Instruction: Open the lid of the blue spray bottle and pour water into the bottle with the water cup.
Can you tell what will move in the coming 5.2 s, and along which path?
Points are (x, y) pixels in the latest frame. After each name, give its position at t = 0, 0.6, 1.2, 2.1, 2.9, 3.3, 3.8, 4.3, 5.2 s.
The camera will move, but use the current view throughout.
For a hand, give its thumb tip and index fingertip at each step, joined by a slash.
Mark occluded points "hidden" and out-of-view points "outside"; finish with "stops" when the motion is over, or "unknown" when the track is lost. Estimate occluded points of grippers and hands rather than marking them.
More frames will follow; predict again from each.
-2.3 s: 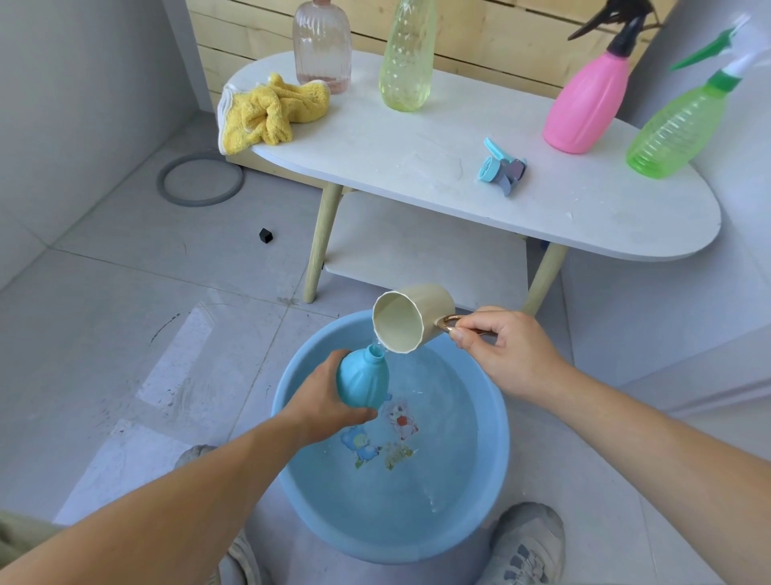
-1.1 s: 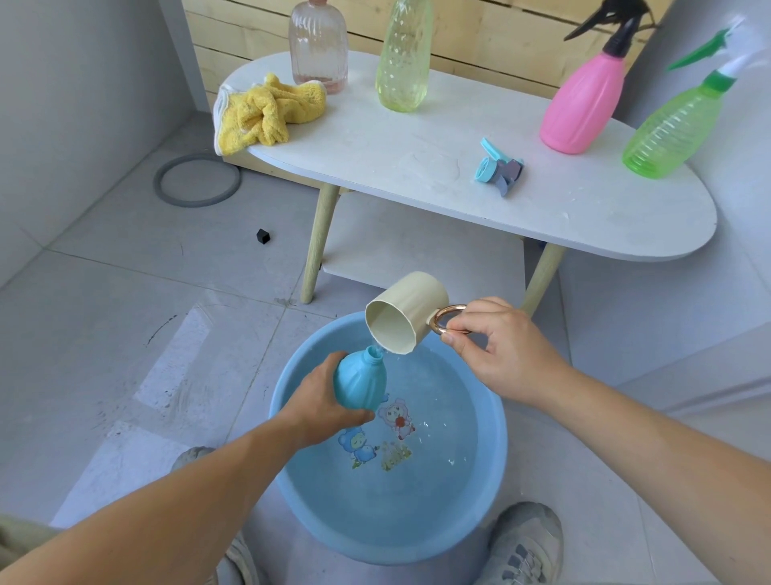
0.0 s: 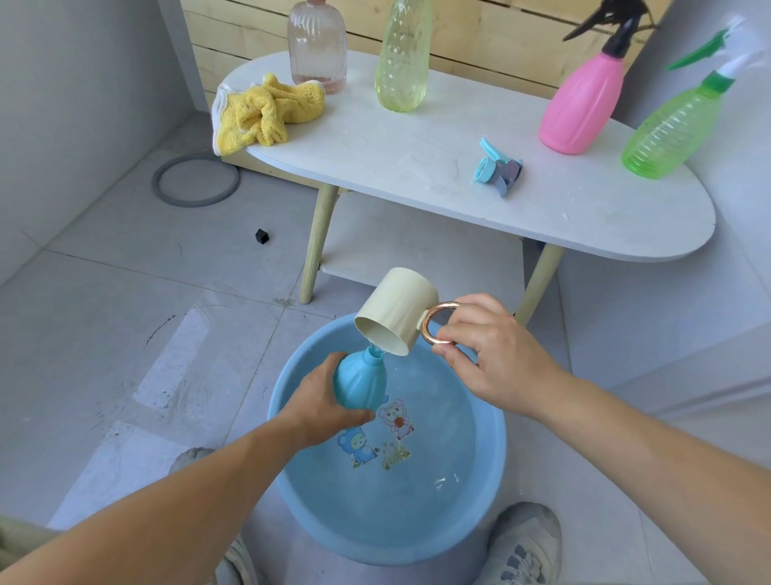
cream cup with gold ring handle: (396, 311) (413, 319) (423, 373) (421, 381) (420, 333) (422, 322) (420, 318) (422, 317) (421, 309)
left hand: (373, 414)/(354, 359) (372, 417)/(353, 360) (369, 424)/(352, 370) (371, 424)/(353, 369) (375, 420)/(360, 362) (382, 411)/(364, 351) (384, 406)/(365, 345) stops
right hand: (438, 340)/(439, 347) (446, 336)/(445, 348) (438, 387)/(454, 409) (435, 395)/(456, 415) (464, 339)/(461, 359) (471, 331)/(471, 357) (464, 328)/(469, 355) (463, 326)/(466, 346) (461, 326)/(458, 338)

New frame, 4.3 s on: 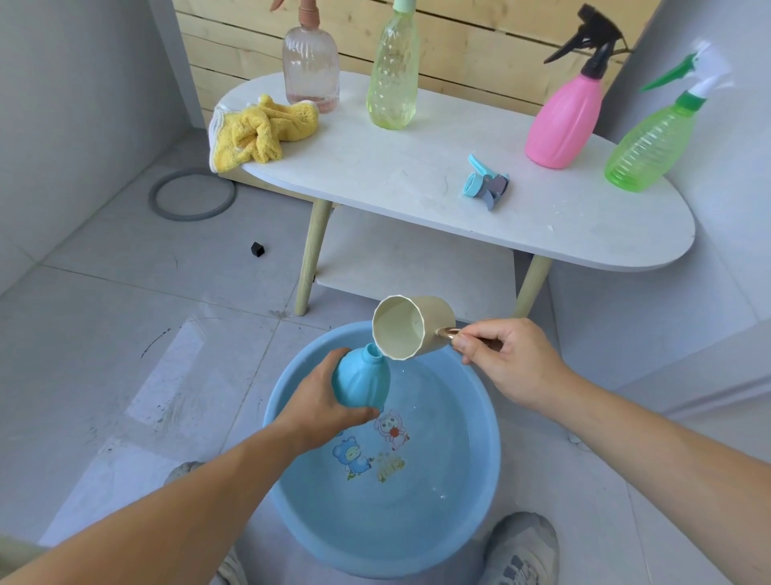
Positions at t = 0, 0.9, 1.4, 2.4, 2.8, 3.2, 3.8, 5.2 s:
cream cup with gold ring handle: (413, 327) (411, 320) (410, 319) (410, 315) (409, 313) (405, 309) (419, 312) (415, 393)
left hand: (378, 414)/(358, 353) (378, 415)/(356, 355) (379, 414)/(358, 356) (378, 416)/(359, 358) (379, 416)/(358, 358) (379, 416)/(358, 358) (378, 417)/(354, 359) (369, 419)/(350, 368)
right hand: (453, 335)/(456, 355) (450, 336)/(447, 348) (449, 337)/(449, 351) (449, 338)/(453, 353) (447, 339)/(454, 353) (444, 339)/(450, 352) (445, 332)/(445, 349) (427, 404)/(444, 426)

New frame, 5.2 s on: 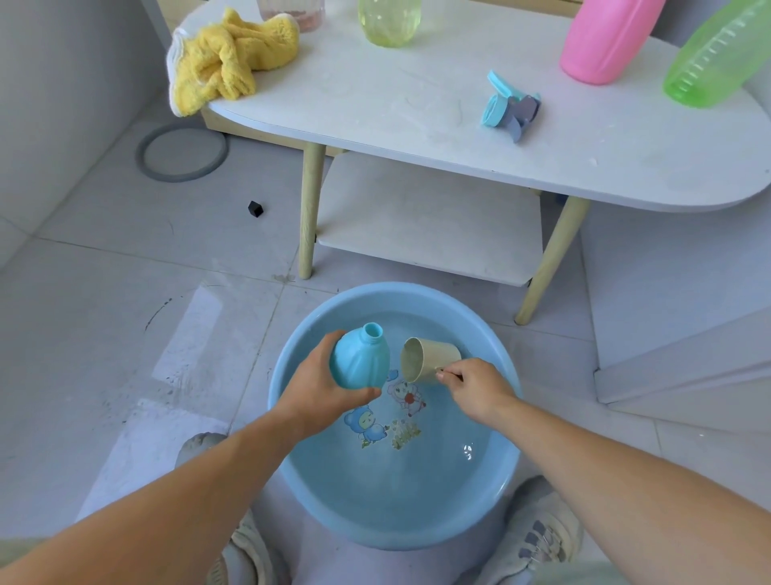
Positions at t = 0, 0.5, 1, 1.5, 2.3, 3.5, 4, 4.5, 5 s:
cream cup with gold ring handle: (430, 361) (418, 345) (436, 301) (427, 292) (420, 290) (422, 285) stops
left hand: (378, 393)/(356, 338) (376, 390)/(353, 335) (384, 390)/(358, 333) (389, 387)/(362, 326) (387, 382)/(358, 322) stops
right hand: (443, 372)/(462, 395) (452, 351)/(448, 368) (488, 309)/(495, 342) (484, 299)/(480, 324) (471, 300)/(466, 317) (470, 298)/(466, 312) (468, 300)/(467, 316) (466, 303)/(466, 318) (466, 307)/(467, 319)

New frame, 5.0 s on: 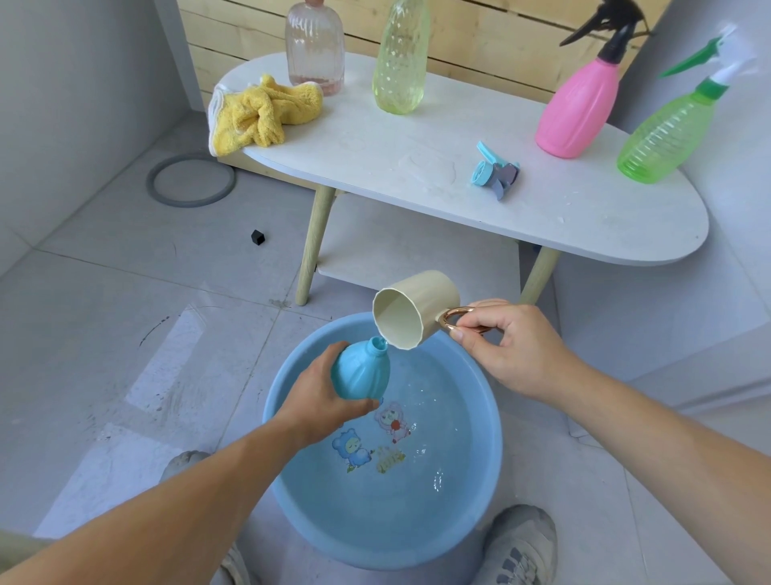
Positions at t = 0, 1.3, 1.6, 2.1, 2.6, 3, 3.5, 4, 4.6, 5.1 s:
cream cup with gold ring handle: (416, 310) (413, 305) (412, 303) (408, 302) (418, 299) (423, 373) (433, 390) (421, 347) (423, 306) (416, 309)
right hand: (455, 333)/(456, 344) (452, 334)/(461, 350) (452, 332)/(458, 348) (450, 336)/(458, 352) (450, 325)/(451, 342) (438, 373)/(448, 397) (445, 394)/(464, 410) (446, 349)/(446, 368) (462, 330)/(462, 345) (454, 337)/(462, 355)

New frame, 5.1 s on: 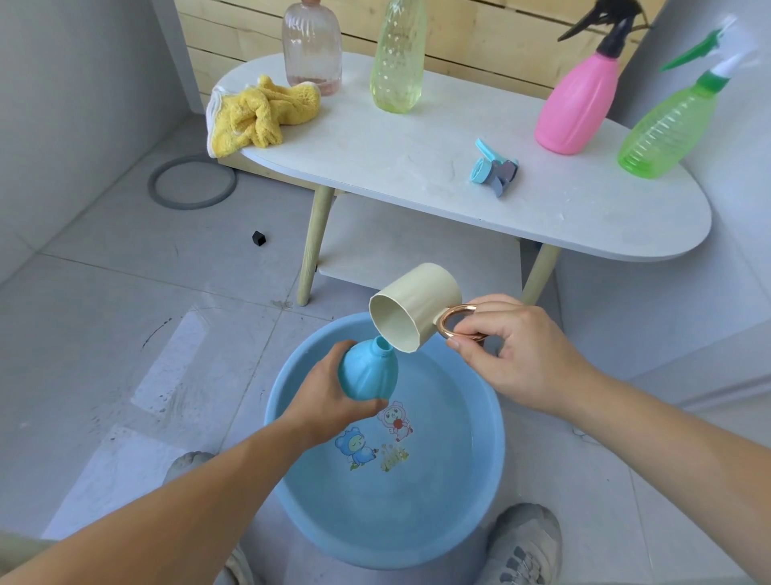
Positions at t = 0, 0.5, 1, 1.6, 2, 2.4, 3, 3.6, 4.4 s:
cream cup with gold ring handle: (416, 308) (412, 306) (410, 297) (431, 347) (427, 394) (425, 391) (432, 335) (431, 386) (422, 386)
right hand: (453, 335)/(462, 353) (450, 337)/(457, 350) (454, 333)/(460, 345) (454, 341)/(453, 363) (438, 392)/(455, 416) (441, 391)/(451, 414) (465, 334)/(461, 351) (443, 389)/(461, 412) (441, 385)/(442, 404)

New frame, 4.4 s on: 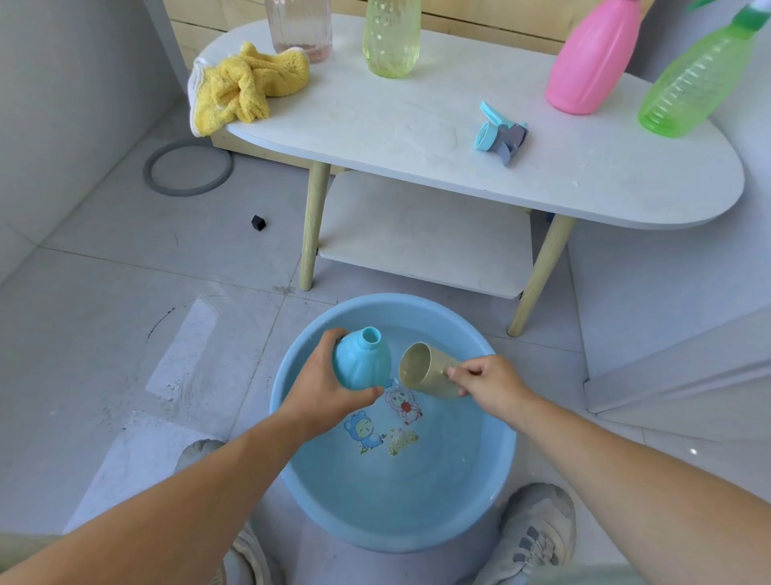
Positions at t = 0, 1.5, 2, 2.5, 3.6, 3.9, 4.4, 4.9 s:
blue spray bottle body: (363, 359) (373, 356) (371, 354) (370, 356) (398, 333) (435, 288) (524, 145) (513, 116)
cream cup with gold ring handle: (429, 369) (425, 296) (426, 291) (441, 319) (475, 295) (545, 235) (643, 137) (613, 148)
left hand: (383, 391)/(357, 340) (392, 390)/(366, 333) (392, 389)/(364, 333) (391, 390)/(365, 334) (417, 371)/(394, 309) (457, 326)/(433, 255) (559, 185)/(518, 103) (540, 147)/(507, 82)
right hand: (449, 368)/(450, 387) (468, 314)/(464, 325) (468, 313)/(468, 326) (478, 315)/(483, 345) (516, 308)/(523, 318) (646, 213)/(641, 227) (748, 128)/(742, 135) (713, 140)/(693, 142)

